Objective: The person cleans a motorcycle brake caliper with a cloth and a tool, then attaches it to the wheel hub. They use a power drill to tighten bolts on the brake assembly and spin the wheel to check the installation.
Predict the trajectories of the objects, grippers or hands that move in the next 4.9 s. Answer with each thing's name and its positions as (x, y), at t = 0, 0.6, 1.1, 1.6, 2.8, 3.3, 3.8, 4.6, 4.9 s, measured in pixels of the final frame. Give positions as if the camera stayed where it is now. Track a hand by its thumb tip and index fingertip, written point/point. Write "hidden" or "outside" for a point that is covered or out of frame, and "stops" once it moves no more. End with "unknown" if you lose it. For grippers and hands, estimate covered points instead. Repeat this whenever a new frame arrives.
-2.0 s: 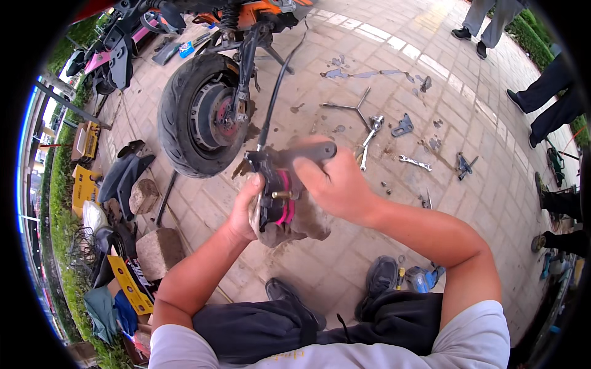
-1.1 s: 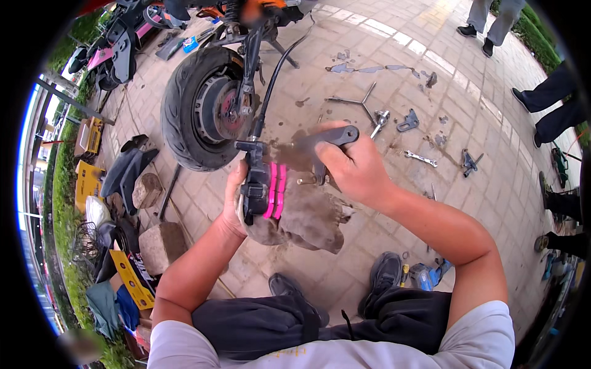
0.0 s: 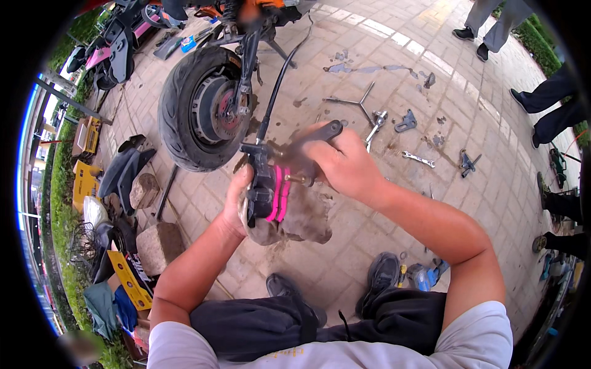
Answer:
black brake caliper with pink pads: (264, 188) (257, 181) (256, 183) (259, 183) (266, 184) (241, 186) (244, 187) (257, 190) (264, 190)
left hand: (240, 162)/(279, 164) (224, 156)/(269, 158) (233, 154)/(269, 152) (234, 154)/(266, 155) (250, 170)/(277, 168) (218, 159)/(261, 161) (216, 158)/(266, 152) (236, 163)/(272, 164) (247, 164)/(278, 167)
right hand: (309, 146)/(300, 149) (319, 151)/(314, 152) (315, 151)/(307, 144) (311, 146)/(307, 136) (304, 157)/(296, 144) (314, 148)/(306, 155) (312, 144)/(303, 144) (300, 149)/(291, 146) (303, 149)/(294, 149)

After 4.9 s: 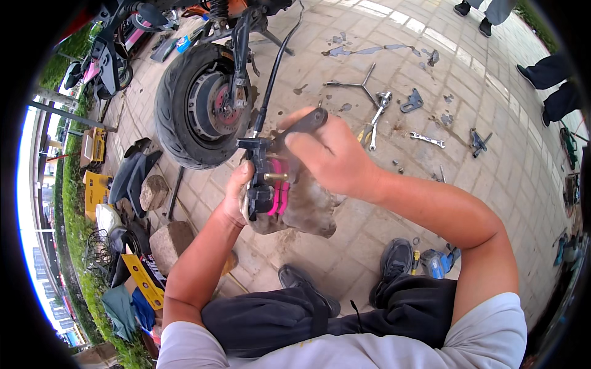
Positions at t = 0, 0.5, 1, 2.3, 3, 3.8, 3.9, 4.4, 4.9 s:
black brake caliper with pink pads: (264, 183) (269, 180) (273, 184) (270, 176) (253, 168) (260, 164) (260, 164) (265, 159) (267, 162)
dark metal caliper bracket with pins: (293, 134) (297, 133) (302, 129) (304, 130) (339, 100) (300, 124) stops
dirty grey-brown cloth: (305, 207) (307, 205) (306, 209) (307, 202) (295, 186) (296, 202) stops
left hand: (243, 158)/(278, 158) (249, 159)/(286, 154) (258, 162)/(287, 169) (254, 150)/(287, 151) (220, 140)/(254, 145) (230, 132)/(273, 135) (232, 135)/(271, 138) (243, 132)/(279, 136) (243, 134)/(285, 134)
right hand: (296, 138)/(288, 139) (301, 135)/(295, 135) (309, 118)/(300, 133) (308, 129)/(299, 128) (339, 104)/(334, 96) (291, 136)/(297, 109) (290, 138)/(295, 111) (293, 139)/(296, 113) (291, 138)/(295, 117)

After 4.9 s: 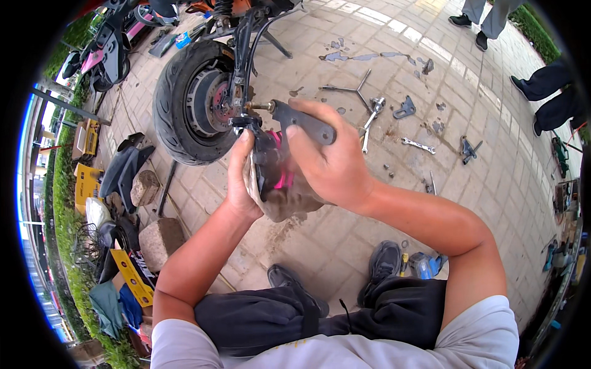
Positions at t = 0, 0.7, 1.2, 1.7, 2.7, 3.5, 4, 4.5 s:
black brake caliper with pink pads: (265, 158) (248, 159) (249, 160) (246, 162) (261, 168) (264, 176) (276, 180) (267, 175)
dark metal caliper bracket with pins: (298, 122) (308, 117) (303, 118) (301, 118) (297, 125) (298, 139) (306, 125) (303, 130)
dirty grey-brown cloth: (288, 199) (294, 191) (295, 188) (294, 190) (300, 197) (299, 207) (312, 196) (306, 200)
left hand: (244, 129)/(284, 132) (219, 132)/(260, 132) (219, 132)/(263, 127) (214, 133)/(266, 129) (238, 142)/(281, 143) (247, 151)/(273, 153) (261, 162)/(290, 166) (248, 150)/(282, 149)
right hand: (292, 135)/(295, 115) (315, 117)/(306, 110) (308, 121)/(298, 113) (306, 121)/(299, 113) (299, 125)/(291, 122) (297, 143)/(290, 130) (306, 106)/(298, 121) (309, 128)/(303, 128)

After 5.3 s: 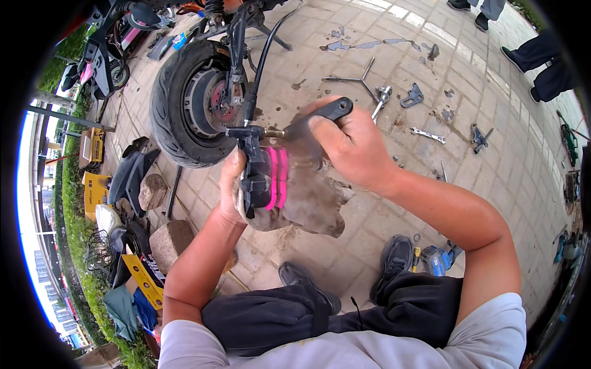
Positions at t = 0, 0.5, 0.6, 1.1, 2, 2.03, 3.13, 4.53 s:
black brake caliper with pink pads: (260, 173) (281, 182) (272, 175) (264, 174) (260, 167) (260, 167) (266, 169) (273, 171)
dark metal caliper bracket with pins: (308, 127) (305, 124) (301, 141) (307, 128) (295, 128) (295, 128) (296, 136) (293, 142)
dirty grey-brown cloth: (307, 203) (312, 206) (311, 210) (305, 197) (305, 200) (305, 200) (303, 191) (307, 192)
left hand: (234, 147)/(271, 144) (261, 157)/(293, 161) (252, 149)/(287, 150) (225, 147)/(270, 143) (227, 138)/(270, 137) (228, 138)/(270, 137) (243, 147)/(277, 143) (256, 150)/(284, 146)
right hand: (317, 122)/(307, 121) (309, 112)/(301, 118) (301, 139)/(294, 130) (313, 124)/(307, 119) (294, 131)/(294, 114) (294, 131)/(294, 115) (300, 135)/(291, 142) (297, 145)/(293, 146)

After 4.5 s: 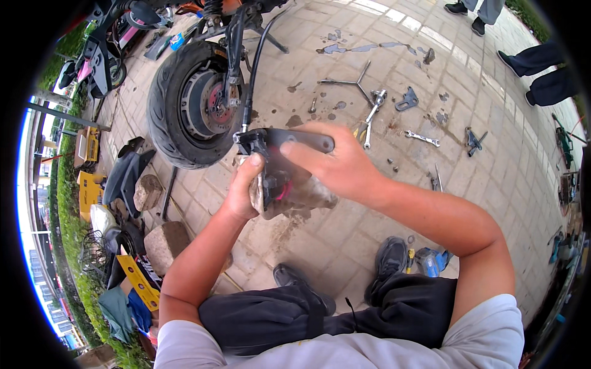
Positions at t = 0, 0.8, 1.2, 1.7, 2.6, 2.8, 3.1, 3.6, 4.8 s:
black brake caliper with pink pads: (269, 173) (235, 176) (209, 173) (198, 131) (209, 128) (204, 124) (209, 129) (220, 117) (207, 137)
dark metal caliper bracket with pins: (289, 144) (259, 150) (228, 156) (216, 124) (212, 104) (213, 108) (214, 110) (228, 104) (215, 106)
dirty grey-brown cloth: (302, 194) (263, 197) (243, 219) (201, 144) (220, 141) (218, 146) (198, 171) (215, 147) hidden
left hand: (253, 152)/(280, 148) (225, 178)/(245, 165) (214, 184)/(214, 166) (215, 139)/(180, 129) (218, 138)/(192, 131) (204, 145)/(202, 142) (183, 179)/(186, 172) (223, 148)/(220, 139) (221, 142)/(204, 137)
right hand: (293, 147)/(289, 148) (282, 213)/(283, 164) (250, 214)/(257, 197) (283, 143)/(296, 125) (211, 120)/(220, 116) (212, 115)/(221, 115) (217, 111)/(226, 112) (228, 113)/(239, 114) (211, 130)/(220, 126)

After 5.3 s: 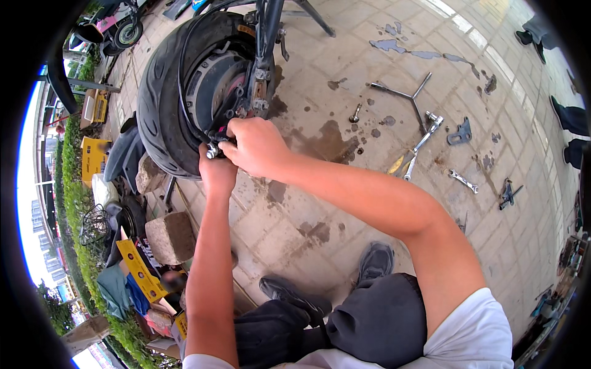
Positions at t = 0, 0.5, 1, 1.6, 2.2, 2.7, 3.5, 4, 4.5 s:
dark metal caliper bracket with pins: (232, 110) (234, 113) (232, 109) (238, 106) (219, 115) (219, 116) (227, 111) stops
small metal bolt: hidden hidden hidden (434, 212) hidden hidden (298, 103) (250, 93) (245, 93)
right hand: (226, 146)/(237, 140) (227, 147)/(240, 143) (223, 145)/(235, 139) (221, 144)/(233, 140) (345, 180)/(347, 174) (426, 209)/(430, 203) (292, 111)/(294, 99) (246, 98)/(252, 94) (245, 96)/(248, 92)

